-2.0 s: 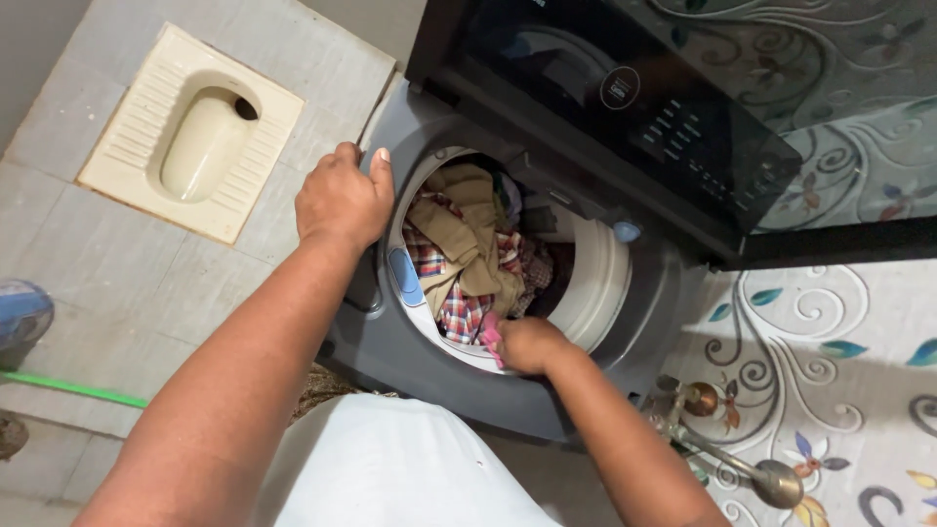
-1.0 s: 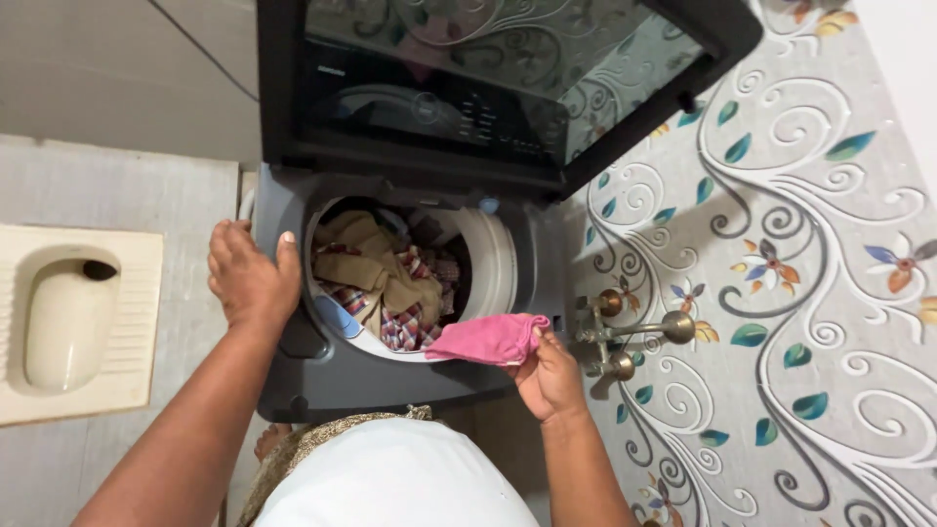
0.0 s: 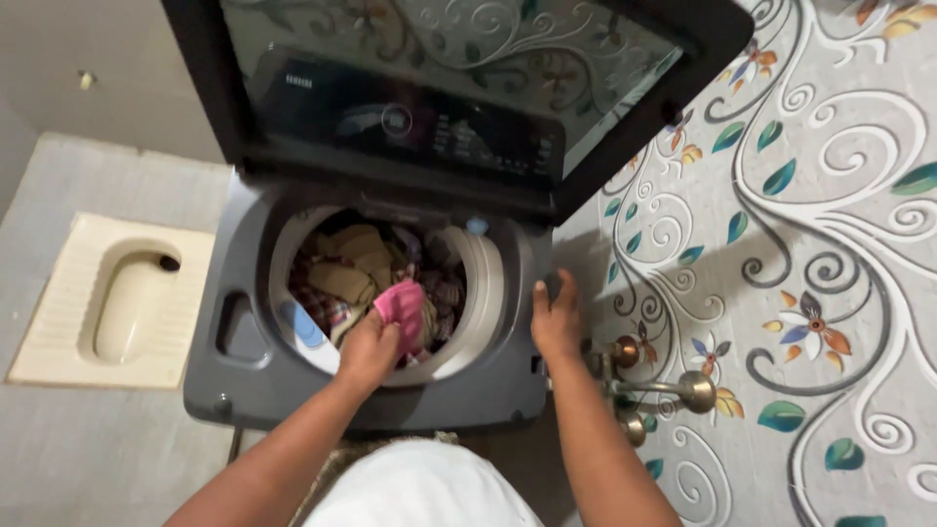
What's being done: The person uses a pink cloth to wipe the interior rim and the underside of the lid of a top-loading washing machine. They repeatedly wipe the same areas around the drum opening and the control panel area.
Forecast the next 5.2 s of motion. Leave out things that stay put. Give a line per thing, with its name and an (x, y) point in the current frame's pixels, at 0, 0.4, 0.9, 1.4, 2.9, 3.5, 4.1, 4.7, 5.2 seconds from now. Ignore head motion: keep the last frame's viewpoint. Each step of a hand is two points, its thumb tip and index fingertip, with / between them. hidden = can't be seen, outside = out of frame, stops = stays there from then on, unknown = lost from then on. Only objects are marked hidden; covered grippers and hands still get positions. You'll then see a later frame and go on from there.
pink cloth: (401, 312) (472, 260) (455, 274) hidden hidden hidden hidden hidden (479, 259)
left hand: (397, 320)/(393, 315) (468, 276)/(463, 270) (504, 292)/(500, 277) (483, 252)/(474, 251) (414, 206)/(402, 201) (389, 218)/(379, 216) (367, 230)/(359, 229) (436, 241)/(432, 238) (471, 280)/(477, 258)

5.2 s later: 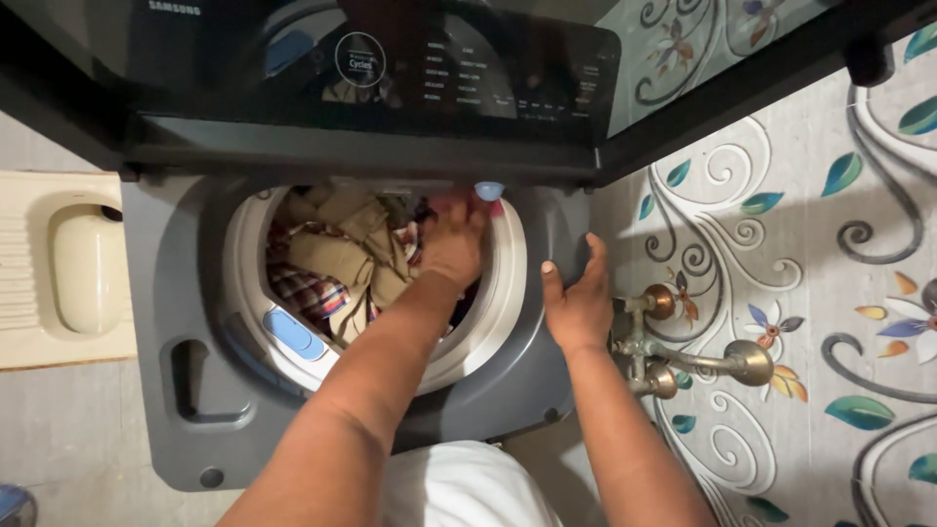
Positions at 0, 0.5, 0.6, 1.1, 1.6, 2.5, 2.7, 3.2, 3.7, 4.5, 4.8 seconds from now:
pink cloth: (483, 206) (480, 254) (500, 260) (475, 233) (446, 221) (485, 345) (475, 354) (510, 273) (504, 249) (386, 386) (390, 393)
left hand: (476, 236)/(480, 204) (498, 277)/(499, 265) (495, 261)/(496, 255) (511, 225)/(506, 209) (518, 240)/(512, 216) (455, 375)/(472, 368) (442, 376)/(463, 370) (494, 305)/(510, 271) (486, 265)/(501, 241) (379, 393)/(382, 391) (346, 363)/(354, 346)

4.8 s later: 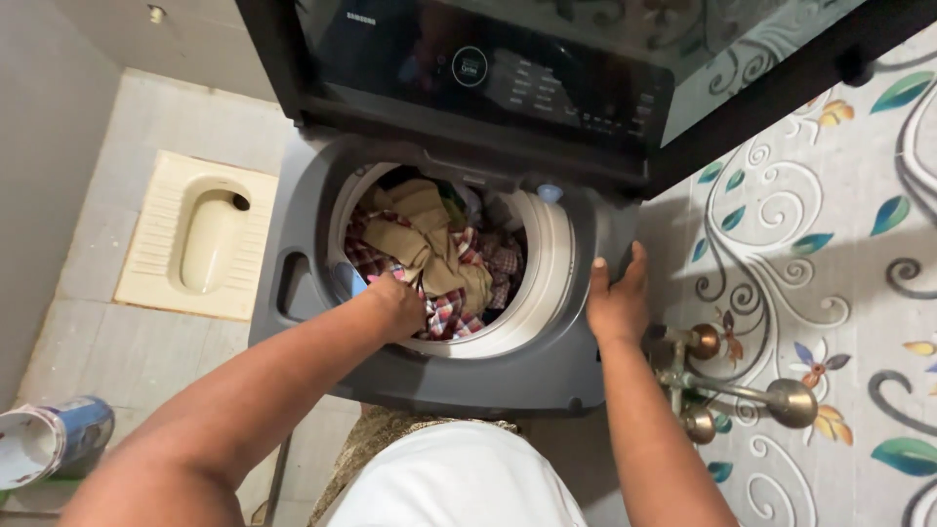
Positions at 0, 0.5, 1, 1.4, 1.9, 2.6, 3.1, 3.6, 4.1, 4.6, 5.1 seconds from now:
pink cloth: (442, 348) (463, 334) (439, 354) (414, 353) (436, 279) (350, 223) (346, 259) (363, 305) (376, 283) (335, 263) (336, 273)
left hand: (407, 327)/(415, 317) (441, 326)/(443, 309) (420, 347)/(422, 312) (375, 323)/(379, 287) (294, 173)/(265, 172) (303, 167)/(273, 165) stops
right hand: (598, 260)/(640, 244) (608, 248)/(641, 229) (581, 288)/(600, 265) (455, 345)/(452, 328) (453, 269)/(448, 261) (348, 255)/(346, 250) (359, 304)/(362, 304) (383, 338)/(373, 339) (368, 270)/(367, 271) (330, 265)/(333, 269) (353, 310)/(352, 312)

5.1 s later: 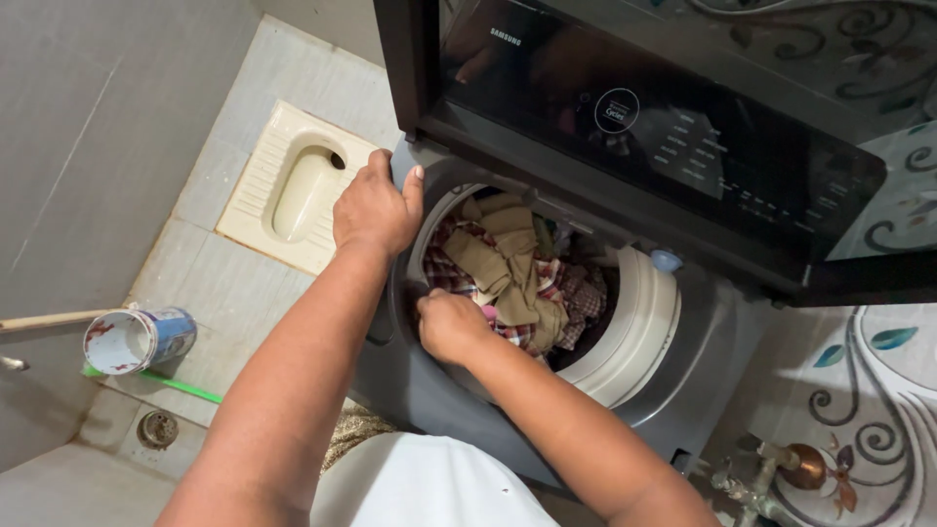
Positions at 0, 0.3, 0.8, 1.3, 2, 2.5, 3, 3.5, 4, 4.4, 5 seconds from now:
pink cloth: (421, 273) (420, 278) (419, 287) (462, 277) (430, 287) (492, 281) (497, 290) (501, 299) (489, 294) (466, 296) (466, 298)
light blue plastic dispenser flap: (414, 296) (414, 296) (414, 296) (414, 296) (414, 296) (415, 293) (431, 306) (449, 318) (441, 322) (435, 326) (425, 331)
right hand: (430, 317)/(427, 317) (431, 335)/(430, 330) (431, 303)/(431, 298) (441, 254)/(444, 267) (427, 290)/(439, 292) (430, 291)/(439, 294) (443, 289)/(452, 291) (485, 292)/(487, 288) (432, 317)/(434, 317) (436, 320)/(434, 316) (437, 327)/(438, 321)

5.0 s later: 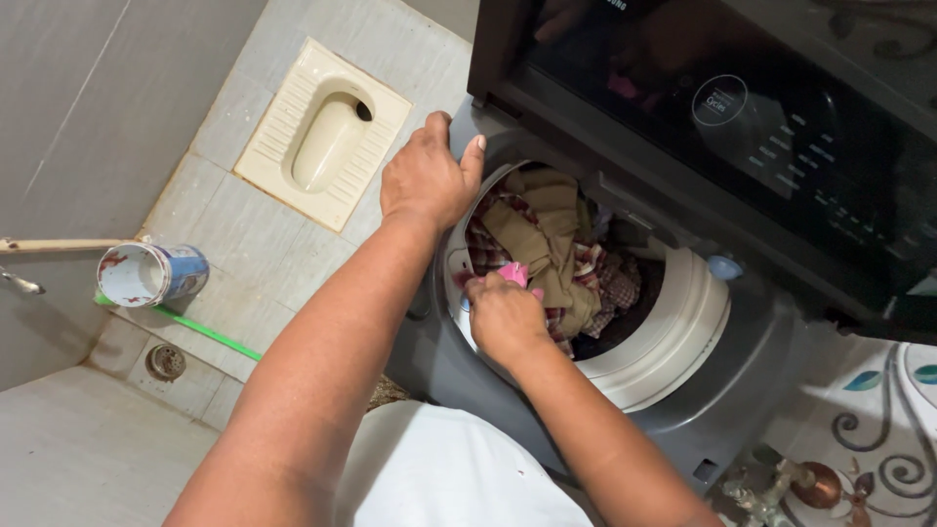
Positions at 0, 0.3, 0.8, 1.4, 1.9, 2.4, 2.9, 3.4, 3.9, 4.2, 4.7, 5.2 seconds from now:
pink cloth: (511, 275) (511, 280) (496, 289) (500, 281) (502, 285) (504, 283) (495, 290) (464, 270) (507, 273) (474, 240) stops
light blue plastic dispenser flap: (466, 305) (471, 303) (479, 302) hidden hidden (489, 301) (480, 302) (472, 303) (470, 304) (469, 304) (466, 298) (466, 297)
right hand: (479, 301)/(479, 295) (465, 307)/(476, 302) (481, 269)/(479, 265) (476, 325)/(473, 315) (488, 337)/(465, 313) (518, 295)/(507, 286) (482, 325)/(473, 315) (469, 278)/(475, 274) (468, 306)/(469, 307) (460, 275)/(471, 251) (456, 248)/(473, 217) (460, 253)/(479, 221)

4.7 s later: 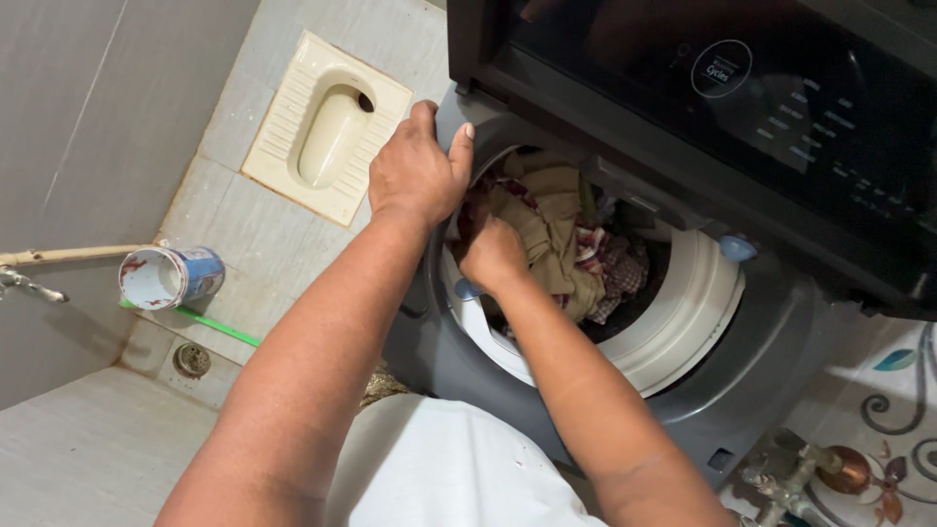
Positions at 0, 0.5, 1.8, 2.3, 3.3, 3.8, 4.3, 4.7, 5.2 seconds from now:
pink cloth: (468, 224) (471, 226) (501, 282) (494, 280) (535, 270) (537, 267) (483, 251) (489, 290) (483, 290)
right hand: (454, 237)/(470, 204) (458, 243)/(476, 209) (475, 260)/(476, 256) (477, 264)/(476, 258) (521, 218)/(524, 227) (520, 229)/(522, 222) (470, 261)/(470, 257) (482, 303)/(485, 297) (496, 299)/(488, 298)

